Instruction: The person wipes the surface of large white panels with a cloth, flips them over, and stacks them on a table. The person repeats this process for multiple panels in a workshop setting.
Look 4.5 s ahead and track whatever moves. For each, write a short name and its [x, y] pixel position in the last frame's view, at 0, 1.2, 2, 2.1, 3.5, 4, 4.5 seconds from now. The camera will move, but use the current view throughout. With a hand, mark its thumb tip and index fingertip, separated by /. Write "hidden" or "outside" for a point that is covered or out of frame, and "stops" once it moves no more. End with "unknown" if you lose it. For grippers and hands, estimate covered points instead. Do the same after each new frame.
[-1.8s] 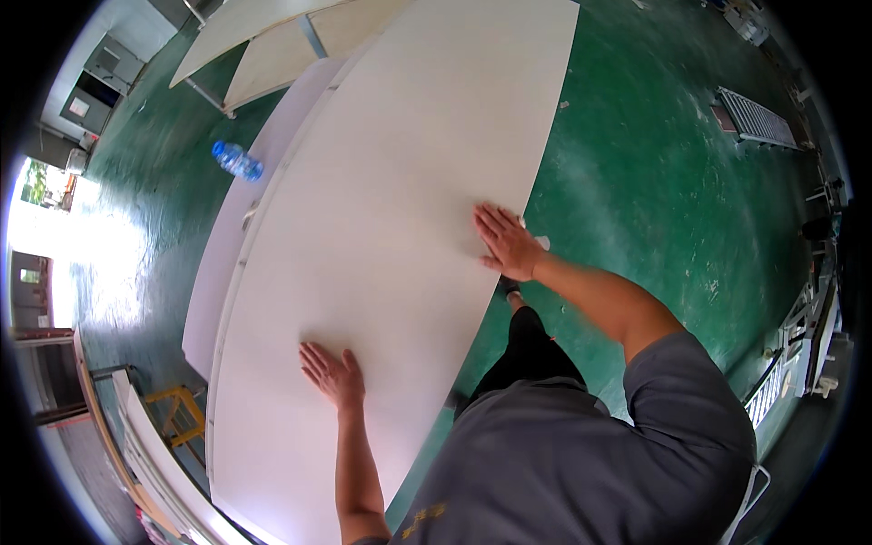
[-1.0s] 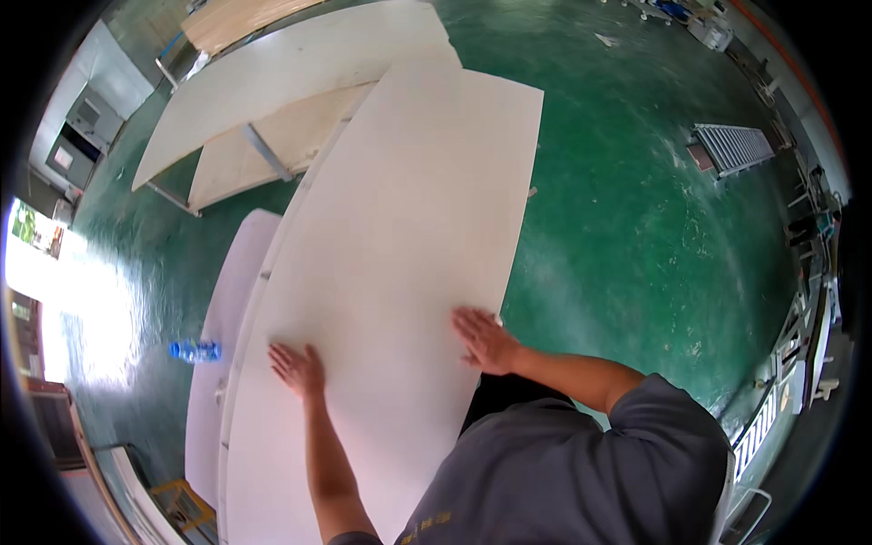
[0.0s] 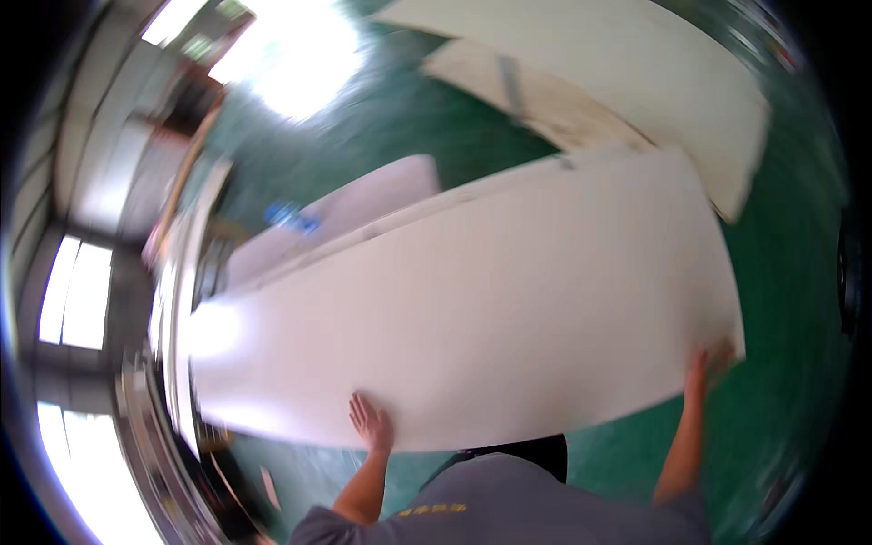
large white panel: [456, 313] [383, 335] [368, 370] [363, 379] [294, 436] [310, 474] [326, 460]
beige wiping cloth: hidden [587, 407] [553, 461] [554, 464] [388, 463] [364, 512] hidden
left hand: [382, 411]/[357, 397] [383, 433]/[396, 433] [321, 463]/[319, 446] [314, 467]/[313, 450] [207, 498]/[187, 489] [203, 531]/[186, 515] [202, 515]/[181, 501]
right hand: [701, 347]/[726, 340] [597, 390]/[588, 389] [558, 443]/[550, 437] [560, 446]/[552, 439] [378, 534]/[402, 441] [358, 492]/[365, 477] [346, 410]/[341, 413]

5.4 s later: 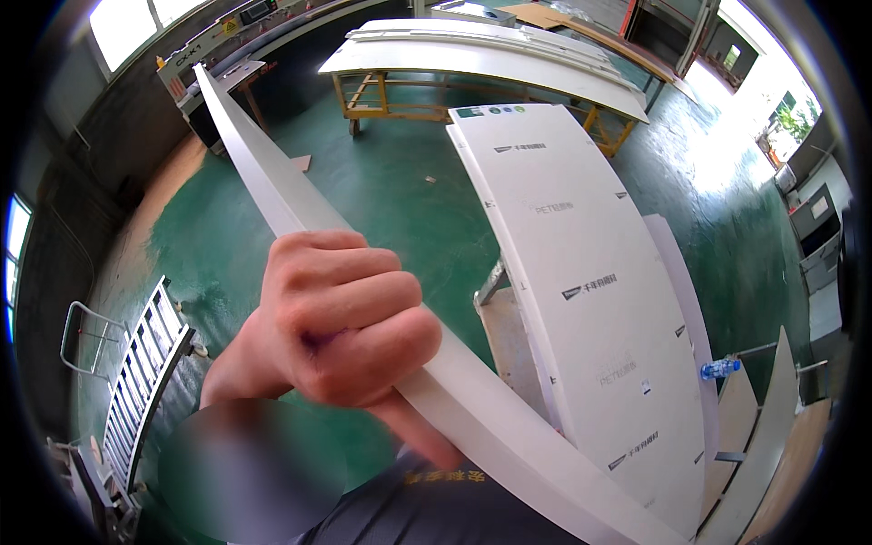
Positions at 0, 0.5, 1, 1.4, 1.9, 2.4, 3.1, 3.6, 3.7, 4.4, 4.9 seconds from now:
large white panel: [456, 395] [356, 356] [387, 281] [430, 188] [440, 102] [474, 72] [488, 64] [491, 69] [491, 74] [496, 104] [481, 102]
left hand: [416, 460]/[386, 333] [201, 277]/[198, 217] [212, 172]/[211, 174] [231, 128]/[231, 126] [255, 62]/[250, 73] [333, 16]/[325, 18] [402, 1]/[394, 1] [411, 7]/[403, 4] [414, 11]/[407, 9] [420, 55]/[415, 58] [416, 76]/[412, 67]
right hand: [581, 418]/[572, 412] [496, 353]/[486, 347] [443, 255]/[435, 253] [428, 178]/[421, 179] [431, 135]/[425, 135] [445, 129]/[448, 128] [460, 121]/[461, 126] [466, 128]/[468, 130] [464, 138]/[466, 140] [492, 151]/[476, 152] [488, 127]/[481, 134]

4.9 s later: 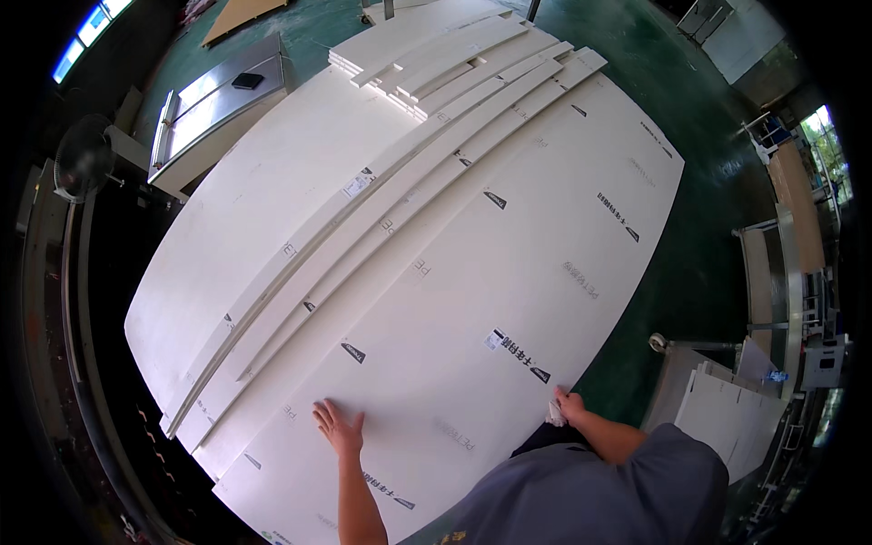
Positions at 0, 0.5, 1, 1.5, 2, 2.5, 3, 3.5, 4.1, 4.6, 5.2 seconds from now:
large white panel: [463, 320] [451, 311] [429, 363] [491, 243] stops
beige wiping cloth: [556, 411] [551, 398] [595, 336] [547, 279] [416, 217] [510, 302] [593, 487] outside [662, 534] [717, 502] [779, 405]
left hand: [362, 417]/[324, 401] [344, 395]/[307, 373] [391, 409]/[351, 412] [352, 339]/[307, 314] [328, 304]/[293, 265] [430, 310]/[423, 305] [588, 485]/[592, 459] outside/[668, 534] [661, 492]/[677, 474] [710, 432]/[719, 412] [738, 434]/[747, 420]
right hand: [553, 387]/[555, 404] [544, 371]/[545, 387] [586, 311]/[580, 324] [533, 261]/[530, 258] [412, 195]/[438, 187] [513, 271]/[491, 273] [608, 490]/[615, 447] outside/[634, 534] [669, 536]/[671, 521] [726, 500]/[723, 490] [781, 405]/[779, 399]

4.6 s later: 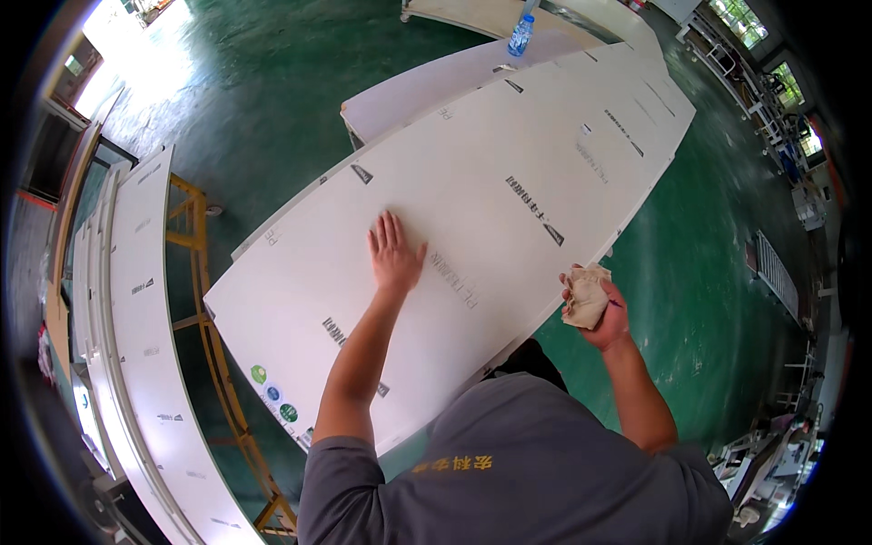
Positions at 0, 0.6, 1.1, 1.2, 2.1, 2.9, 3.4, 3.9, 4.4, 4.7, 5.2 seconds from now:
beige wiping cloth: [587, 296] [573, 52] [501, 30] [502, 26] [440, 39] [520, 76] [545, 66] [446, 115] [250, 270] [239, 366] [248, 371]
blue plastic bottle: [520, 37] [520, 37] [511, 43] [515, 42] [455, 56] stops
left hand: [423, 242]/[392, 215] [543, 157]/[531, 129] [453, 164]/[433, 145] [455, 163]/[435, 144] [456, 159]/[436, 140] [455, 153]/[430, 139] [450, 157]/[423, 144] [463, 150]/[427, 137] [359, 473]/[337, 481] [363, 463]/[353, 463] [352, 454]/[344, 451]
right hand: [605, 277]/[578, 266] [572, 49]/[565, 48] [504, 33]/[507, 30] [505, 27]/[507, 25] [445, 40]/[448, 38] [515, 81]/[527, 68] [542, 70]/[551, 59] [442, 124]/[441, 97] [255, 280]/[239, 248] [246, 373]/[219, 349] [263, 384]/[234, 363]

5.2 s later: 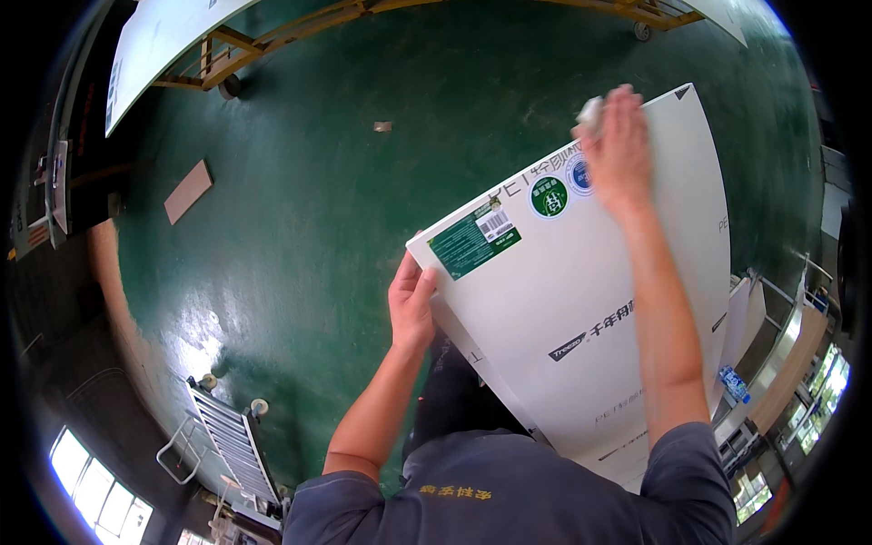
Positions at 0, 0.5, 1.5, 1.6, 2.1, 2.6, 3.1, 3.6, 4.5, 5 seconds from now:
beige wiping cloth: [590, 116] [477, 168] [519, 410] [529, 419] [532, 416] [589, 461] [596, 477] [601, 488] [605, 503] [655, 475]
left hand: [431, 265]/[421, 235] [381, 253]/[446, 226] [534, 298]/[545, 254] [536, 297]/[549, 256] [521, 253]/[532, 210] [623, 397]/[651, 383] [619, 433]/[641, 421] [621, 430]/[641, 410] [645, 460]/[660, 451] [640, 471]/[654, 461]
right hand: [565, 133]/[602, 93] [473, 167]/[504, 112] [507, 420]/[543, 400] [516, 427]/[553, 411] [520, 423]/[553, 410] [583, 460]/[597, 465] [588, 472]/[599, 471] [598, 487]/[605, 490] [604, 501]/[605, 506] [654, 474]/[656, 479]

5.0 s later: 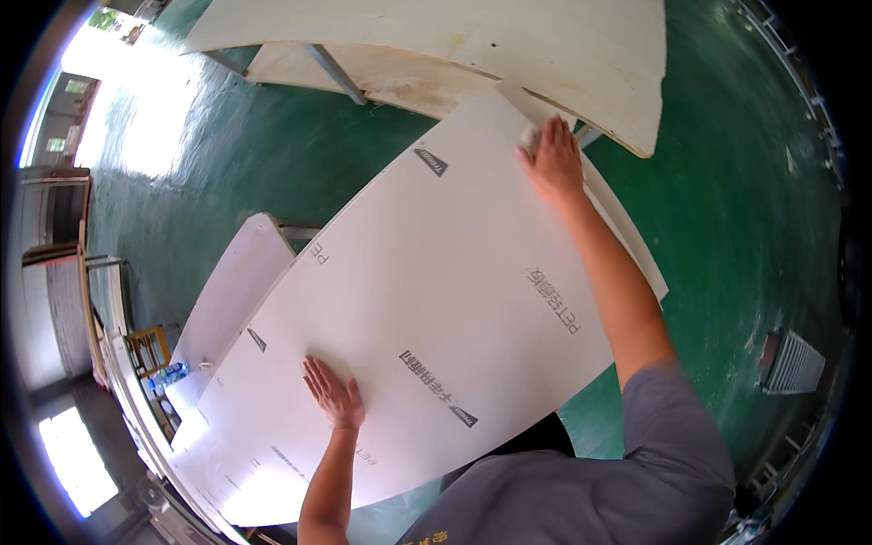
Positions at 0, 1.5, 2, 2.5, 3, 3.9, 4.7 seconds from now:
large white panel: [416, 354] [416, 354] [416, 354] [416, 354] [287, 442] [302, 449] [309, 446]
beige wiping cloth: [530, 139] [533, 107] [251, 340] [198, 422] [259, 295] [299, 312] [496, 443]
left hand: [353, 377]/[314, 359] [320, 444]/[292, 436] [320, 501]/[309, 506] [319, 502]/[313, 503] [319, 492]/[308, 494] [316, 498]/[326, 494] [332, 500]/[341, 493]
right hand: [522, 151]/[552, 117] [506, 128]/[533, 104] [258, 349]/[236, 323] [205, 429]/[189, 410] [263, 308]/[257, 289] [297, 320]/[308, 310] [490, 427]/[479, 428]

